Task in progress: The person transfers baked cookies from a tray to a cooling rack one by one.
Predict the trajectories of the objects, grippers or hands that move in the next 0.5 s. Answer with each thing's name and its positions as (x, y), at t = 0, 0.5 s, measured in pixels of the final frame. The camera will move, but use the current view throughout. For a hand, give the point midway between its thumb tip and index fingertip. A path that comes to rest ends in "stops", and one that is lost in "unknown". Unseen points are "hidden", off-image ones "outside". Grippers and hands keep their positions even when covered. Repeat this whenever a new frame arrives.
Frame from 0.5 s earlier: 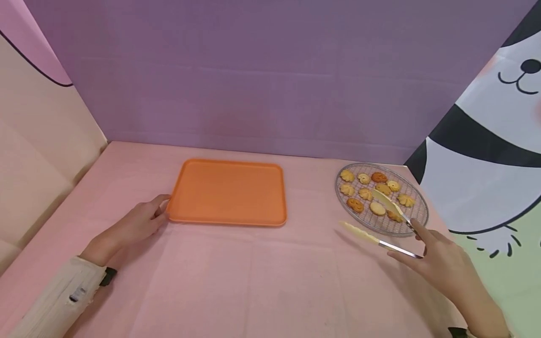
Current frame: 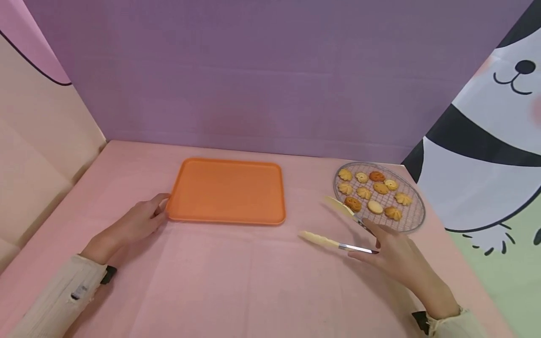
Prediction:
right hand: (361, 234) (350, 234)

